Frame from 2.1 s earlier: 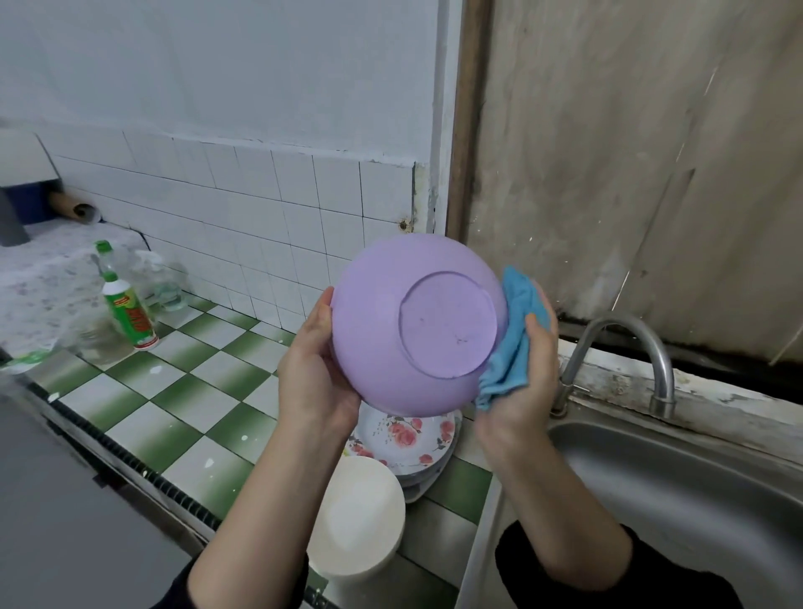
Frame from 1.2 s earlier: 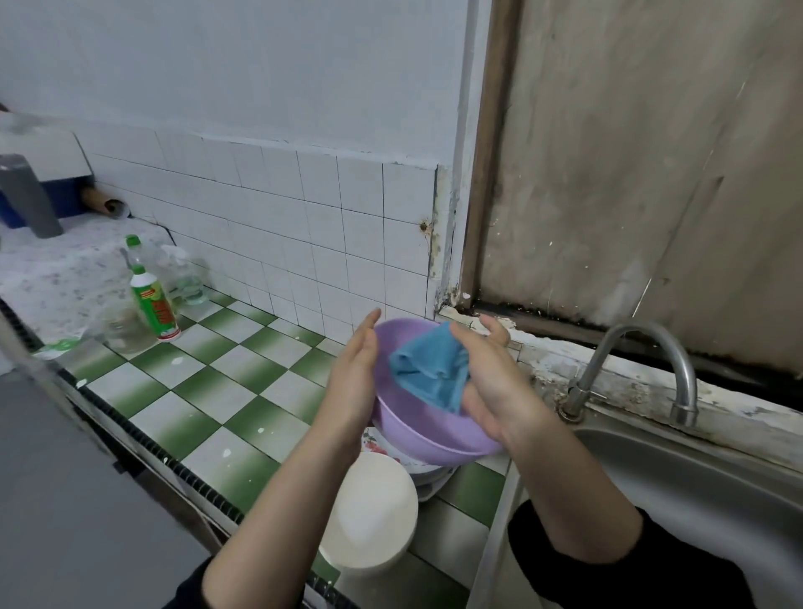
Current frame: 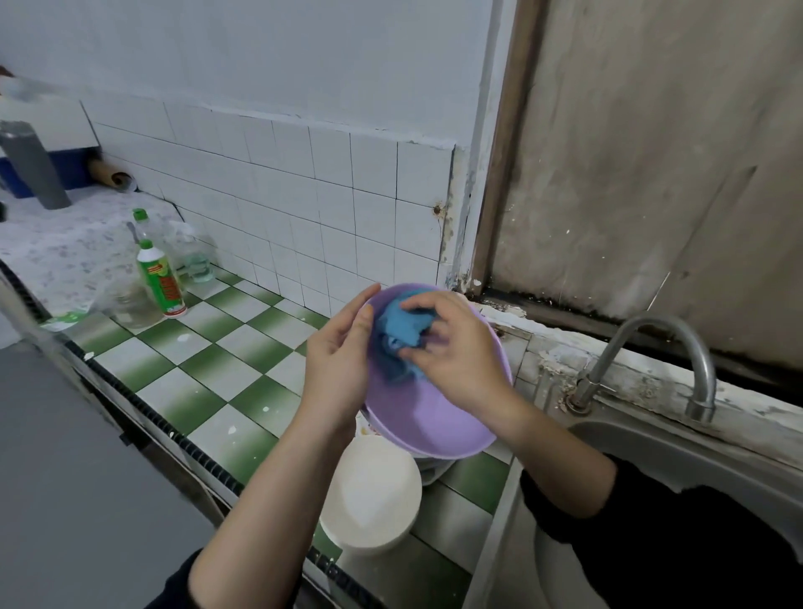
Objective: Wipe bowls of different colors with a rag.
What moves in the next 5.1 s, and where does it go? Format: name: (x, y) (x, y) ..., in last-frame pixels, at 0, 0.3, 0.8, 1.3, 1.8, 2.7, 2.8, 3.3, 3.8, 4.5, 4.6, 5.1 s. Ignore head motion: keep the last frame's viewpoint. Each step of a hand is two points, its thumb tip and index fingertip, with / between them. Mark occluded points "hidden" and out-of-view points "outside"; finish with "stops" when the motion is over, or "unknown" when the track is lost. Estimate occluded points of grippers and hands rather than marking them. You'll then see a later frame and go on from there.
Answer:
purple plastic bowl: (433, 377) (403, 347) (421, 337) (424, 347) (431, 367) (396, 370) (418, 377) (387, 366) (394, 368) (403, 378) (394, 384) (382, 382)
blue rag: (401, 334) (420, 354) (401, 329) (380, 369) (391, 373) (399, 422) (375, 411) (351, 410) (357, 405) (377, 440) (403, 449) (383, 444)
left hand: (370, 305)/(384, 284) (348, 282)/(360, 263) (378, 272)/(389, 250) (362, 274)/(380, 257) (371, 292)/(393, 277) (329, 312)/(336, 298) (340, 317)/(350, 301) (299, 315)/(310, 298) (333, 308)/(339, 289) (344, 307)/(357, 298) (334, 313)/(344, 302) (326, 316)/(332, 303)
right hand: (408, 356)/(401, 313) (431, 362)/(403, 337) (403, 335)/(405, 295) (368, 366)/(366, 326) (379, 366)/(375, 330) (400, 420)/(362, 404) (357, 400)/(338, 373) (356, 421)/(327, 379) (365, 412)/(329, 376) (389, 431)/(349, 411) (423, 441)/(371, 435) (403, 437)/(353, 416)

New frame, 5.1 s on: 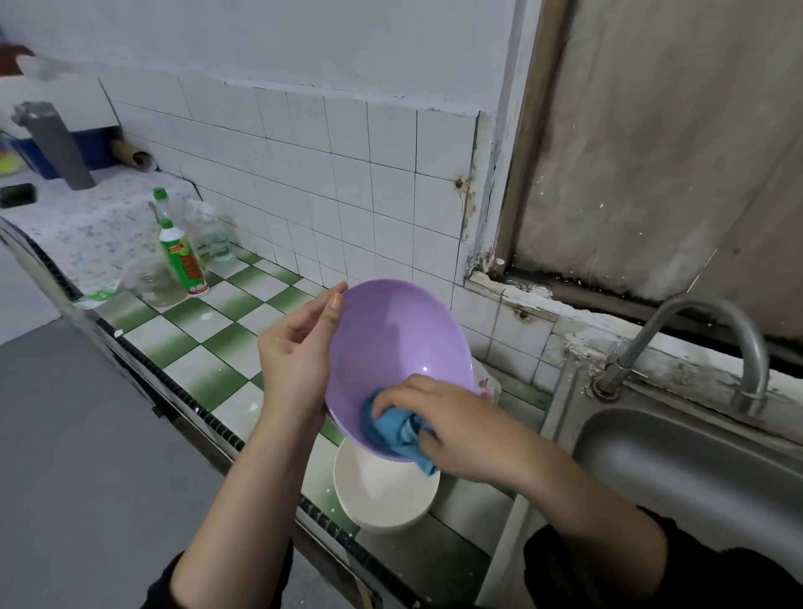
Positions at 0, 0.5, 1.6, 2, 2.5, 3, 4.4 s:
purple plastic bowl: (399, 367) (381, 376) (387, 368) (353, 400) (442, 420) (681, 503) hidden
blue rag: (400, 429) (360, 433) (353, 423) (388, 387) (551, 331) outside hidden
left hand: (341, 297)/(347, 283) (336, 297)/(344, 286) (322, 290)/(334, 281) (317, 301)/(354, 307) (393, 345)/(400, 363) (563, 383)/(607, 404) unknown
right hand: (421, 423)/(369, 401) (384, 428)/(331, 414) (347, 441)/(317, 390) (358, 430)/(333, 357) (508, 351)/(544, 300) outside unknown

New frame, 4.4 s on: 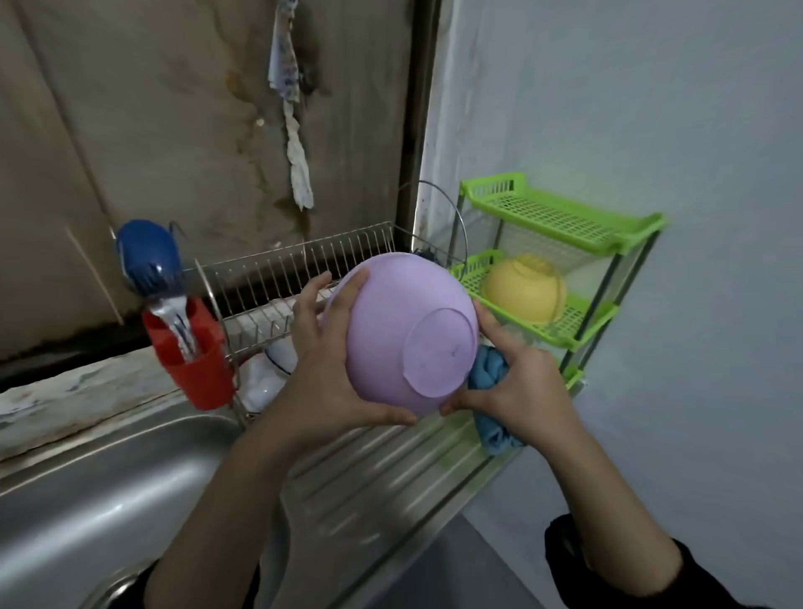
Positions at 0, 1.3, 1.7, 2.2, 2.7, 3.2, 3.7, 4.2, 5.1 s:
purple plastic bowl: (404, 333) (530, 281) (529, 282) (527, 284) (527, 284) hidden hidden hidden hidden
blue rag: (491, 392) (540, 321) (531, 319) (519, 324) (447, 387) (302, 566) outside outside outside
left hand: (418, 427)/(368, 270) (507, 294)/(509, 245) (501, 286)/(497, 253) (481, 300)/(476, 286) (396, 373)/(378, 366) outside unknown
right hand: (440, 414)/(469, 294) (513, 319)/(540, 278) (511, 317)/(536, 276) (503, 320)/(513, 294) (436, 395)/(420, 367) (273, 592)/(232, 547) outside unknown

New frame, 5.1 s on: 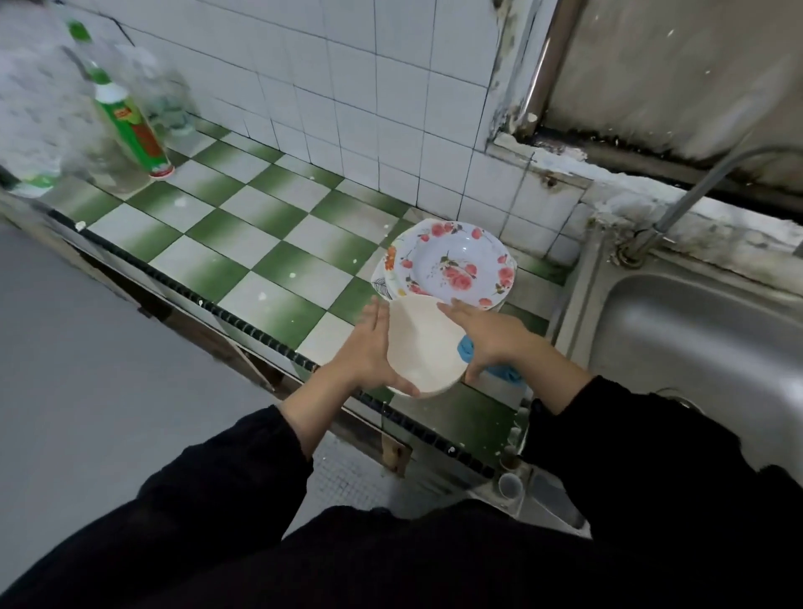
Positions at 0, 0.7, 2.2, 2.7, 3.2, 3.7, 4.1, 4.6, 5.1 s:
blue rag: (483, 357) (478, 354) (478, 328) (477, 345) (470, 323) (436, 258) (387, 304) (395, 259) (404, 224)
white bowl: (422, 344) (423, 343) (415, 287) (417, 306) (417, 292) (405, 257) (408, 251) (394, 226) (429, 224)
left hand: (420, 389)/(379, 297) (426, 387)/(411, 299) (408, 340)/(351, 264) (384, 347)/(378, 273) (397, 326)/(401, 271) (381, 246)/(352, 195) (349, 202)/(363, 166) (310, 166)/(331, 144) (373, 160)/(383, 128)
right hand: (466, 381)/(442, 299) (455, 380)/(430, 294) (461, 282)/(458, 273) (456, 307)/(455, 265) (460, 287)/(454, 264) (434, 243)/(458, 220) (400, 307)/(359, 289) (409, 252)/(373, 237) (425, 229)/(375, 206)

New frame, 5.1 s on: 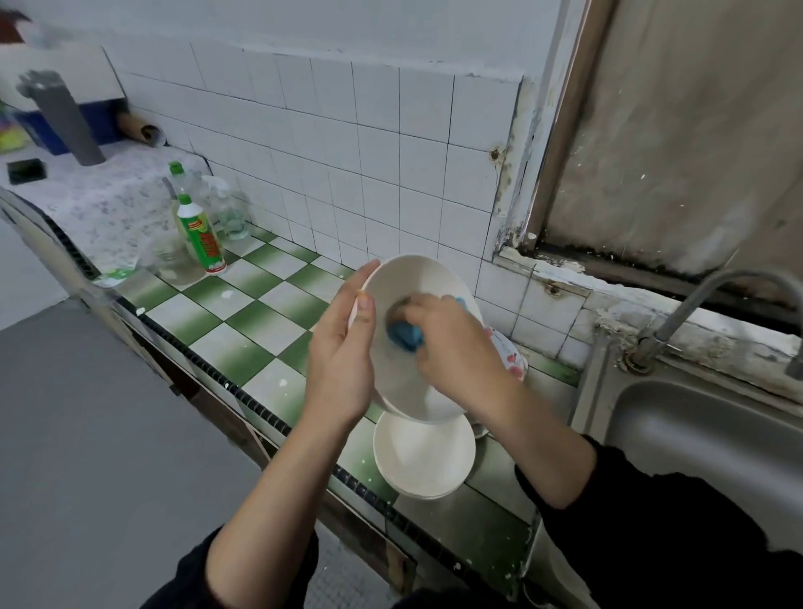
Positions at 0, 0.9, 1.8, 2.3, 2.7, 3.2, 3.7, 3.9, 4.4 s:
blue rag: (405, 330) (375, 330) (411, 369) (374, 289) (383, 397) (442, 261) (404, 293) (422, 286) (382, 305)
white bowl: (418, 337) (405, 365) (373, 348) (392, 342) (374, 338) (374, 333) (371, 346) (382, 348) (379, 349)
left hand: (372, 288)/(385, 261) (360, 295)/(372, 280) (303, 271)/(338, 263) (321, 286)/(350, 270) (276, 285)/(305, 269) (338, 323)/(313, 225) (373, 291)/(357, 261) (361, 285)/(364, 265) (338, 274)/(370, 280)
right hand: (423, 335)/(381, 314) (368, 310)/(375, 283) (422, 357)/(377, 372) (367, 280)/(381, 254) (384, 445)/(367, 409) (447, 328)/(433, 269) (356, 294)/(371, 283) (410, 241)/(388, 239) (362, 285)/(361, 253)

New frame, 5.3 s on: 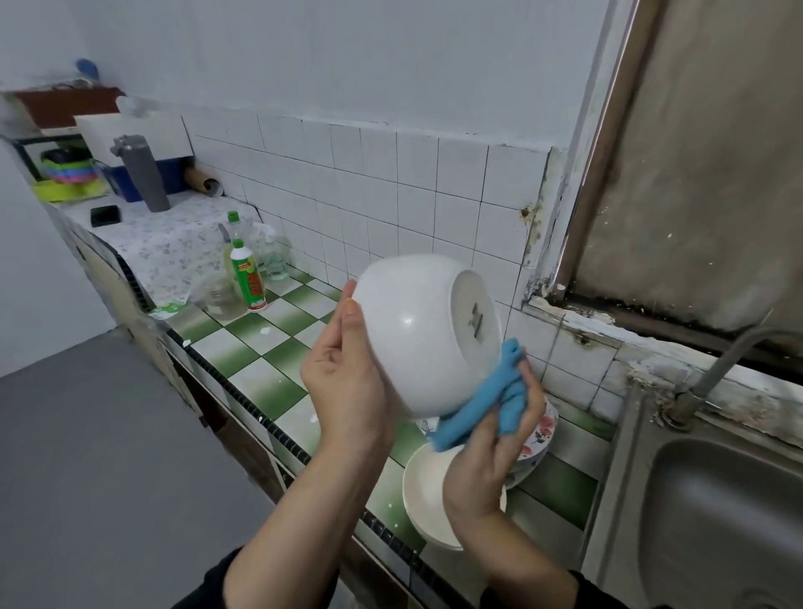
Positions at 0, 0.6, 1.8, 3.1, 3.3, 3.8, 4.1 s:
blue rag: (487, 399) (527, 325) (460, 300) (463, 319) (418, 332) (481, 348) (460, 353)
white bowl: (424, 335) (441, 355) (398, 323) (373, 352) (381, 405) (382, 406) (382, 389)
left hand: (350, 303)/(360, 284) (390, 277)/(404, 263) (319, 266)/(342, 259) (287, 294)/(314, 294) (333, 317)/(354, 317) (300, 328)/(339, 326) (311, 325)/(340, 325)
right hand: (489, 390)/(517, 359) (520, 302)/(512, 282) (450, 285)/(452, 244) (450, 284)/(439, 274) (400, 323)/(389, 293) (457, 312)/(442, 313) (452, 328)/(439, 330)

